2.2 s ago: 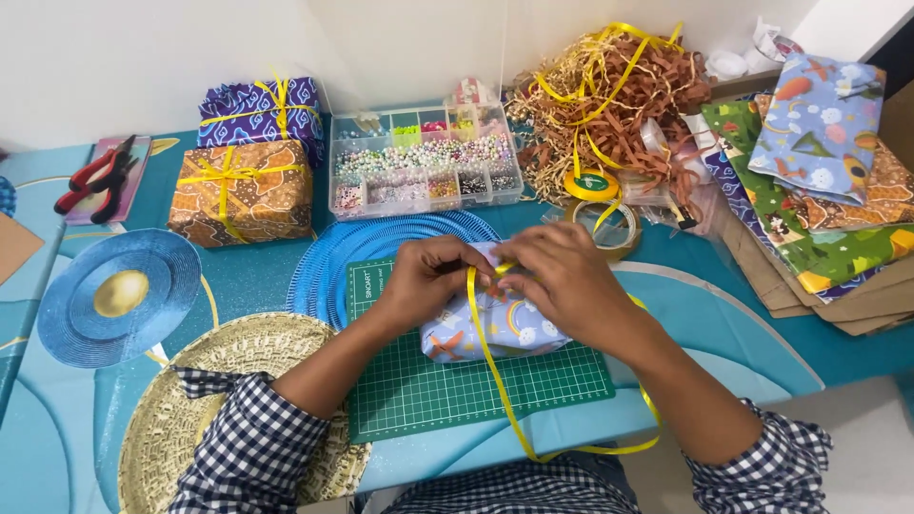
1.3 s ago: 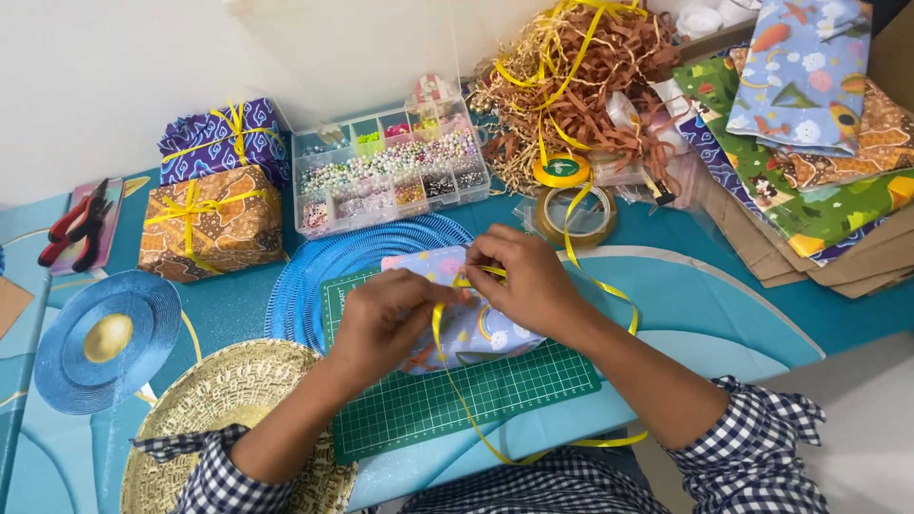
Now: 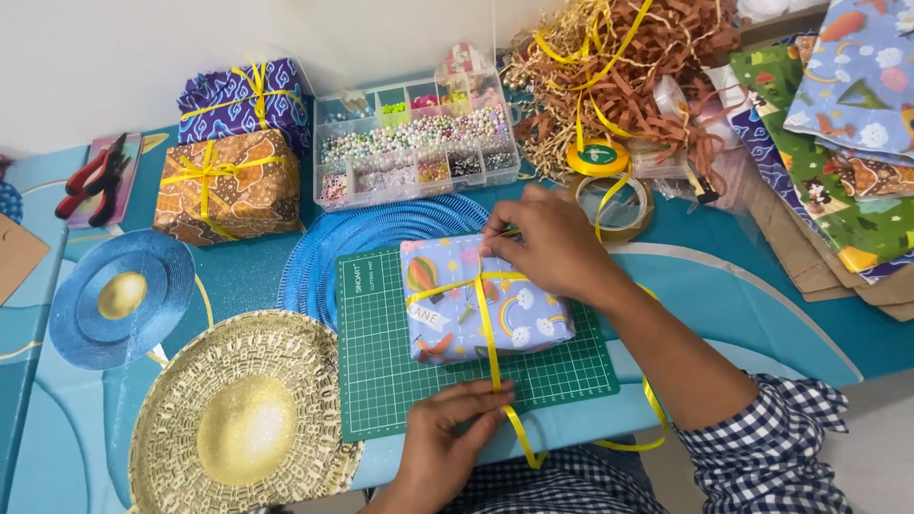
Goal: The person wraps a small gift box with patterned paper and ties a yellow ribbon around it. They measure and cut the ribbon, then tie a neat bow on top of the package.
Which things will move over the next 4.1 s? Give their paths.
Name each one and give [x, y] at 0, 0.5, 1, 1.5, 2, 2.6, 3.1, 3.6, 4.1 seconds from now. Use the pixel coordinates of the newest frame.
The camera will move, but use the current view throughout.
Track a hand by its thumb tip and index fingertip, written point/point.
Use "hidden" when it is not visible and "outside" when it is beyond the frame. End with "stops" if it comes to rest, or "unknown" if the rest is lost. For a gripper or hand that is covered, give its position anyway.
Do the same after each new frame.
light blue patterned gift box: [483, 300] [483, 300] [488, 296] [490, 292] [503, 291] [505, 306] [500, 329] [494, 337] [480, 329]
yellow ribbon: [488, 328] [485, 323] [482, 320] [486, 316] [512, 290] [514, 292] [505, 304] [500, 306] [473, 302]
left hand: [502, 411]/[515, 397] [480, 370]/[493, 399] [480, 381]/[474, 363] [483, 391]/[500, 388] [471, 374]/[472, 386] [436, 341]/[444, 331] [449, 262]/[446, 262] [442, 191]/[447, 189] [440, 210]/[450, 206]
right hand: [480, 244]/[489, 238] [486, 246]/[495, 245] [488, 245]/[500, 242] [494, 240]/[503, 239] [513, 236]/[522, 235] [510, 246]/[520, 248] [505, 260]/[514, 261] [496, 272]/[503, 271] [472, 270]/[480, 269]

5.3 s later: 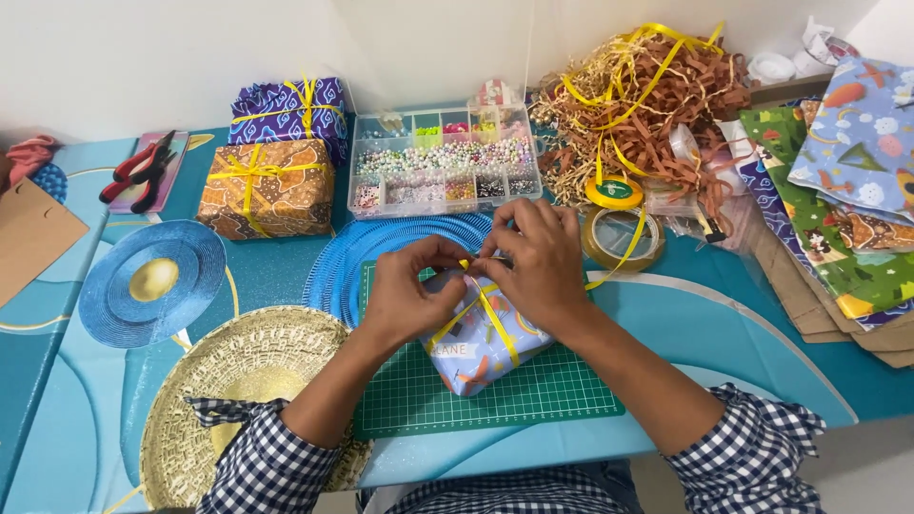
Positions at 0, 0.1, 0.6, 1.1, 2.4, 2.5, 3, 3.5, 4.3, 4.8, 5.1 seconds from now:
light blue patterned gift box: [483, 331] [483, 331] [483, 331] [502, 320] [496, 322] [498, 322] [502, 329] [497, 338] stops
yellow ribbon: [483, 296] [483, 296] [487, 303] [489, 302] [487, 304] [489, 305] [497, 310] [488, 293] [488, 291] [500, 328] [503, 328]
left hand: [464, 273]/[472, 257] [471, 279]/[473, 258] [479, 281]/[476, 269] [474, 280]/[476, 267] [471, 285]/[473, 270] [471, 284]/[473, 270] [473, 297]/[475, 281] [478, 293]/[483, 256] [485, 246]/[449, 176] [528, 229]/[567, 153] [516, 211]/[556, 144]
right hand: [477, 259]/[491, 256] [476, 257]/[492, 254] [488, 268]/[489, 251] [583, 359]/[587, 341] [588, 321]/[583, 318] [590, 316]/[585, 317] [521, 314]/[518, 301] [496, 312]/[502, 311] stops

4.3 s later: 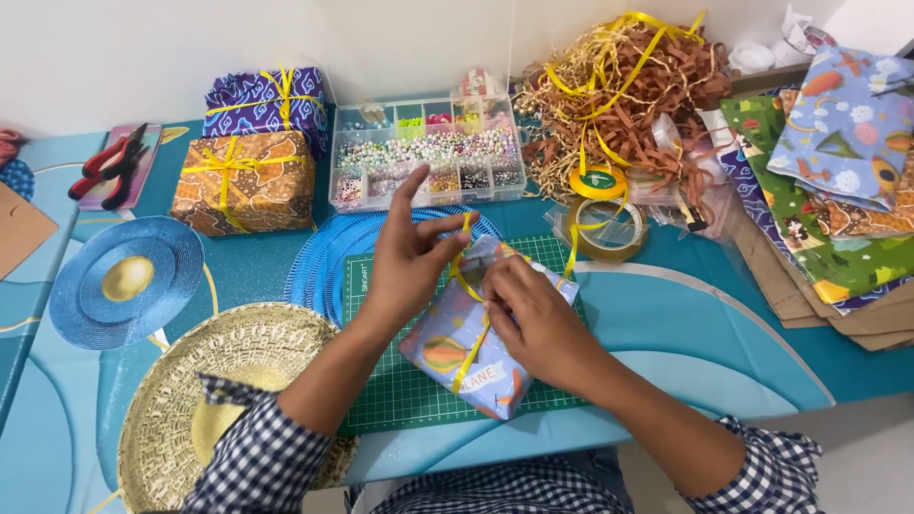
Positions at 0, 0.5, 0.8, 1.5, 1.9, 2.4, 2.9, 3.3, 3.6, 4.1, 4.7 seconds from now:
yellow ribbon: [471, 286] [485, 323] [487, 322] [465, 289] [461, 281] [450, 271] [492, 276] [500, 283] [499, 299] [503, 300] [503, 293]
left hand: [468, 240]/[430, 169] [511, 222]/[549, 144] [498, 204]/[537, 135] [451, 263]/[456, 259] [424, 264]/[434, 260] [411, 196]/[425, 222] [470, 278]/[475, 280] [501, 279]/[505, 276] [507, 280]/[508, 276] [506, 295]/[509, 278] [463, 293]/[470, 282]
right hand: [487, 303]/[489, 305] [485, 307]/[489, 309] [487, 304]/[486, 306] [490, 303]/[489, 306] [489, 300]/[488, 302] [491, 298]/[487, 299] [491, 301]/[491, 299] [486, 293]/[484, 291] [489, 298]/[492, 299] [485, 296]/[484, 302] [485, 296]/[479, 288]

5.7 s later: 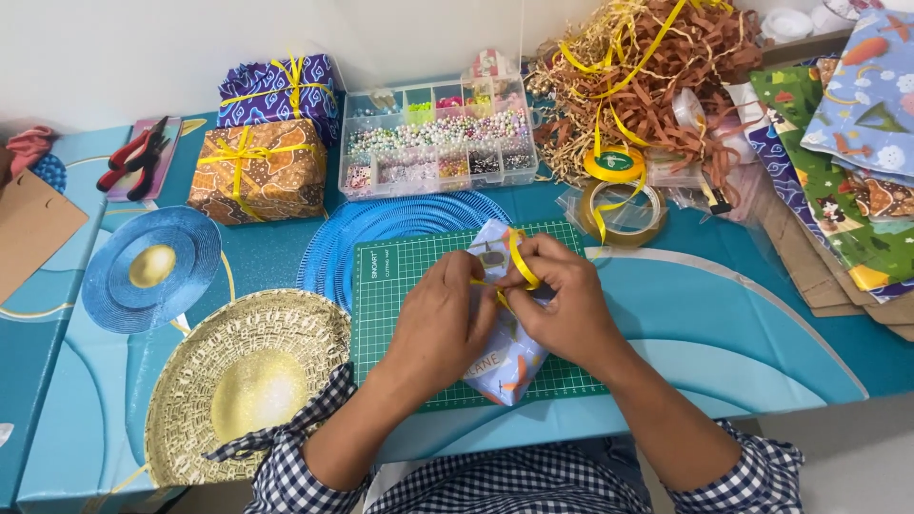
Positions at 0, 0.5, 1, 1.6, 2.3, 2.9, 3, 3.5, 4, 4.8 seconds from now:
light blue patterned gift box: [500, 317] [501, 313] [511, 312] [484, 306] [486, 309] [484, 307] [485, 309] stops
yellow ribbon: [517, 274] [517, 276] [570, 294] [531, 295] stops
white ribbon roll: [690, 111] [690, 111] [690, 111] [690, 111] [690, 111] [724, 74] [725, 79] [698, 80] [727, 74] [727, 74]
left hand: [487, 294]/[483, 278] [498, 291]/[494, 290] [490, 292]/[494, 293] [473, 292]/[472, 287] [471, 294]/[468, 290] stops
right hand: [507, 286]/[500, 290] [514, 288]/[506, 285] [735, 207]/[722, 198] [625, 257]/[629, 230] [672, 153]/[684, 100] [724, 140]/[740, 78] [676, 181]/[682, 118] [726, 62]/[722, 86] [685, 142]/[653, 140] [671, 169]/[654, 146]

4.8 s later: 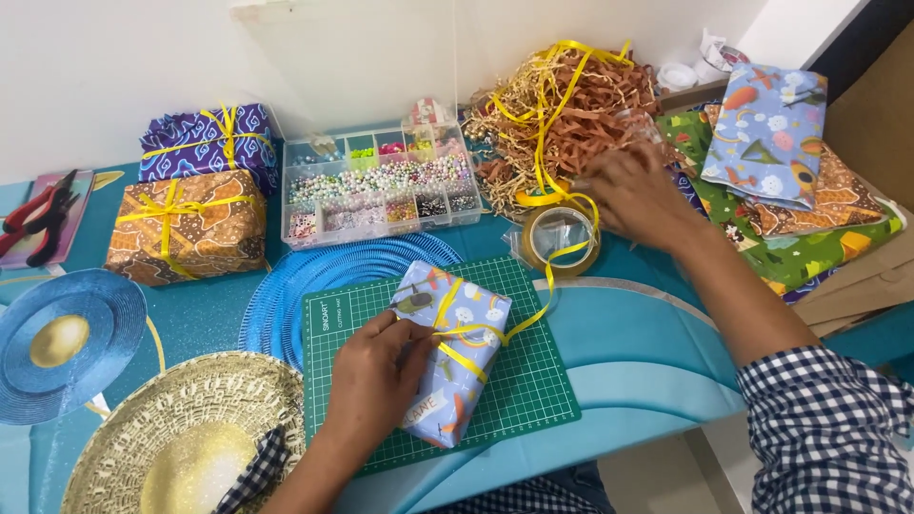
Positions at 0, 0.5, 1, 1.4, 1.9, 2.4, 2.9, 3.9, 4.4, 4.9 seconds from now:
black-handled scissors: hidden [634, 164] [599, 324] [606, 336] [632, 329] [549, 502] [550, 452] [550, 353] [546, 353] [611, 354]
right hand: [598, 205]/[581, 184] [645, 142]/[650, 130] [607, 324]/[593, 299] [616, 363]/[637, 338] [649, 358]/[640, 349] [571, 502]/[561, 505] outside [583, 350]/[533, 413] [570, 357]/[539, 404] [615, 371]/[601, 398]

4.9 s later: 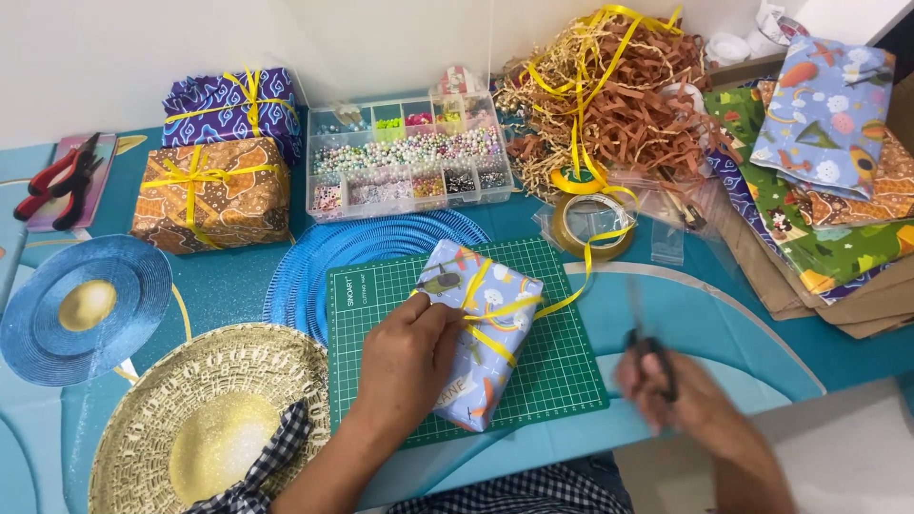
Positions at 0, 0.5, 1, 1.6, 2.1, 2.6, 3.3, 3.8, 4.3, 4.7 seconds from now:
light blue patterned gift box: [480, 333] [479, 333] [475, 328] [450, 297] stops
yellow ribbon: [500, 311] [496, 314] [481, 310] [450, 262] [446, 266] [449, 274] [452, 277] [447, 276] [447, 278] [442, 282]
black-handled scissors: [643, 343] [651, 290] stops
left hand: [452, 321]/[453, 320] [453, 319]/[451, 323] [448, 316]/[455, 315] [437, 279]/[439, 277] [433, 284]/[431, 249] [429, 276]/[436, 255] [431, 285]/[440, 280] stops
right hand: [648, 361]/[630, 387] [648, 322]/[686, 292] [499, 326]/[497, 312] [443, 244]/[443, 250] [466, 249]/[463, 260] [460, 265]/[465, 276] [460, 252]/[468, 234] [445, 257]/[452, 253] [444, 266]/[454, 266] [449, 303]/[448, 278]

